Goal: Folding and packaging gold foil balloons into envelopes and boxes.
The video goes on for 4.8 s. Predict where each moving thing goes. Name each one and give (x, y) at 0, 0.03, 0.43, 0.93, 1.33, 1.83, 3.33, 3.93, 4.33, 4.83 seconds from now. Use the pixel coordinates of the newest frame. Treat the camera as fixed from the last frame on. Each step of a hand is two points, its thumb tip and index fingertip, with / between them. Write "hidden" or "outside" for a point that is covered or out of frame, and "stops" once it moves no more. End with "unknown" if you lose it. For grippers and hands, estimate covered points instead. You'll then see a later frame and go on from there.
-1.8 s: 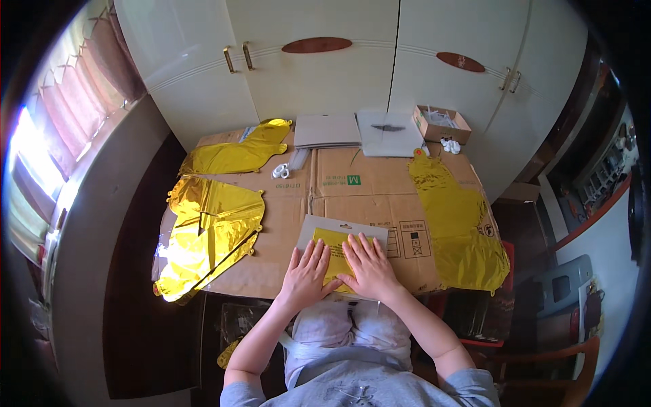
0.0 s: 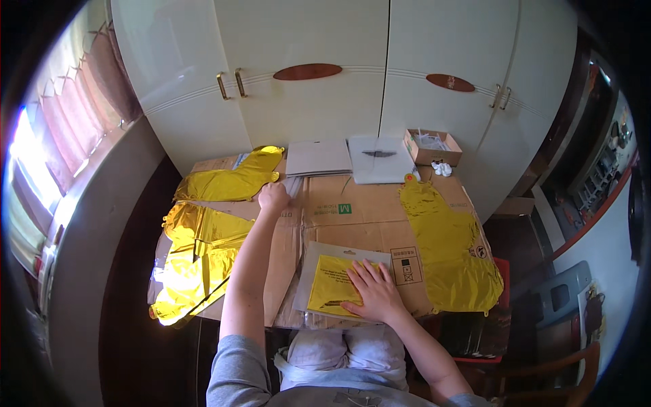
clear plastic straw: hidden hidden (284, 206) (307, 333) (305, 323) (304, 307) hidden hidden hidden hidden
left hand: (283, 195)/(280, 192) (283, 195)/(280, 192) (283, 215)/(279, 215) (293, 345)/(289, 346) (296, 335)/(293, 336) (303, 326)/(300, 329) (297, 328)/(308, 311) (298, 328)/(312, 309) (305, 329)/(312, 312) (310, 330)/(314, 313)

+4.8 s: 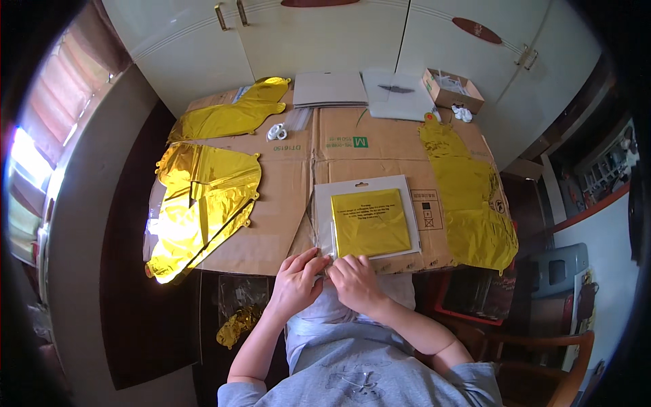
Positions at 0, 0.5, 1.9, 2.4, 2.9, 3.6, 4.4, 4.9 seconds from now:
clear packet with card and folded gold balloon: (366, 221) (373, 232) (369, 233) (369, 233) (371, 230) (368, 245) (338, 288) (349, 292)
left hand: (321, 278)/(326, 259) (326, 279)/(329, 265) (324, 272)/(322, 272) (323, 264)/(317, 266) (366, 294)/(365, 265) (333, 286)/(330, 274) (296, 286)/(294, 272) (311, 288)/(309, 273)
right hand: (331, 277)/(333, 276) (442, 270)/(440, 270) (411, 270)/(419, 271) (411, 265)/(417, 267) (388, 285)/(375, 267) (408, 282)/(407, 277) (412, 361)/(424, 360) (419, 388)/(429, 391)

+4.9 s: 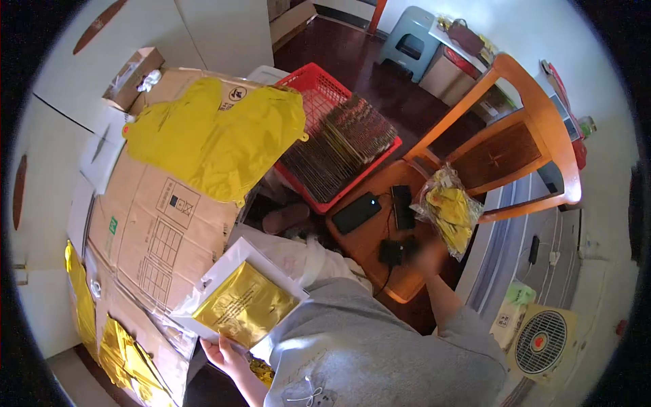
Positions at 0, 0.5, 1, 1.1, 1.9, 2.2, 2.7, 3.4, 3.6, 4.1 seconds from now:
clear packet with card and folded gold balloon: (244, 299) (261, 270) (283, 248) (283, 245) (330, 180) (353, 129) (340, 135) (346, 143) hidden hidden
smartphone: (403, 207) (403, 207) (401, 199) (400, 200) (379, 212) (379, 212) (379, 212) (379, 212) (379, 212) hidden
left hand: (220, 336)/(209, 327) (248, 311)/(235, 306) (270, 285)/(260, 285) (274, 287)/(265, 289) (309, 270)/(303, 252) (296, 276)/(291, 262) (293, 279)/(289, 270) (293, 276)/(289, 270) (291, 278)/(287, 270) (244, 321)/(253, 317)
right hand: (413, 254)/(424, 245) (391, 216)/(417, 207) (392, 215)/(415, 205) (389, 215)/(410, 210) (351, 184)/(343, 174) (363, 129)/(359, 122) (344, 141)/(344, 137) (347, 141)/(353, 141) (330, 141)/(342, 140) (223, 319)/(242, 322)

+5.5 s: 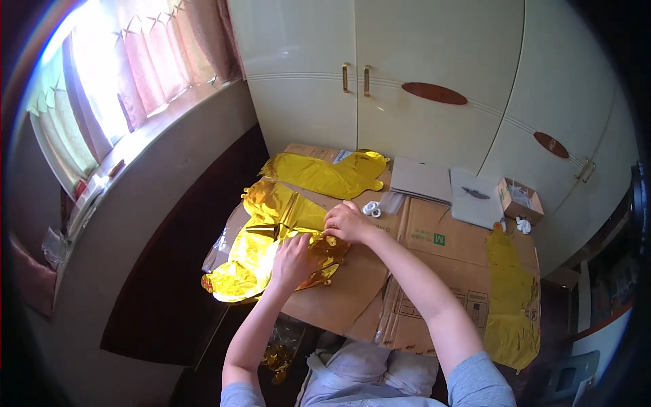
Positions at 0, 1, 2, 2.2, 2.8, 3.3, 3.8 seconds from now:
gold foil letter A balloon: (275, 239) (206, 209) (300, 270) (383, 291) (439, 274) (434, 273) (446, 278)
left hand: (314, 251)/(309, 243) (174, 187)/(173, 189) (339, 247)/(338, 248) (420, 252)/(413, 257) (417, 285)/(426, 257) (411, 296)/(416, 261) (435, 293)/(442, 255)
right hand: (324, 235)/(328, 230) (328, 252)/(326, 235) (355, 271)/(348, 256) (416, 288)/(423, 266) (460, 285)/(468, 264) (430, 311)/(438, 284) (485, 330)/(496, 308)

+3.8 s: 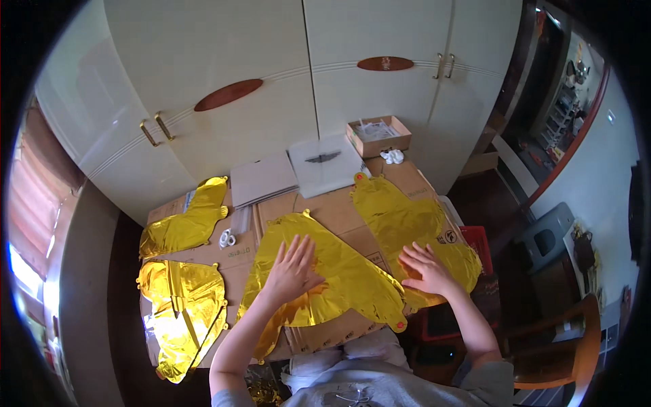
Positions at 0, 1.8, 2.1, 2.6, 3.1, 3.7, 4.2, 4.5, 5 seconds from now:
gold foil letter A balloon: (315, 270) (249, 318) stops
wide gold foil balloon: (412, 234) (321, 280) (325, 281) (325, 281) (325, 281) (330, 279) (330, 279) (329, 279) (327, 268)
left hand: (323, 280)/(310, 243) (314, 291)/(301, 258) (325, 292)/(309, 260) (325, 292)/(309, 260) unknown
right hand: (404, 281)/(402, 255) (364, 296)/(363, 277) (365, 297)/(363, 278) (383, 349)/(368, 320) (386, 335)/(381, 334) (384, 297)/(379, 284) (384, 294)/(380, 282) (383, 293)/(378, 281) outside

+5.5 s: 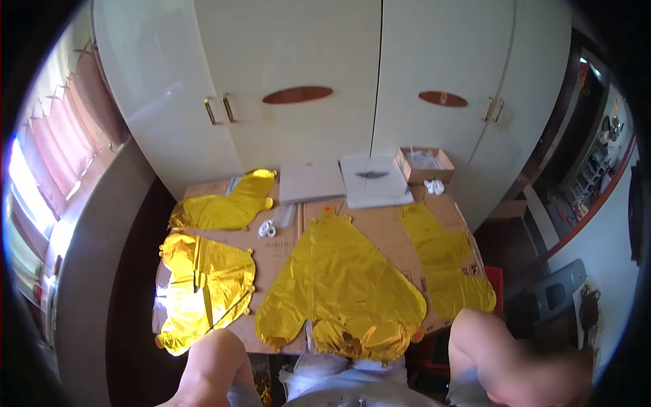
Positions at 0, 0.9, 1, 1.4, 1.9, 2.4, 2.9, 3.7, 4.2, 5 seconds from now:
long narrow gold foil balloon: (226, 208) (226, 204) (224, 205) (223, 204) (223, 202) (224, 202) (223, 202) (216, 175) (109, 202) (252, 208)

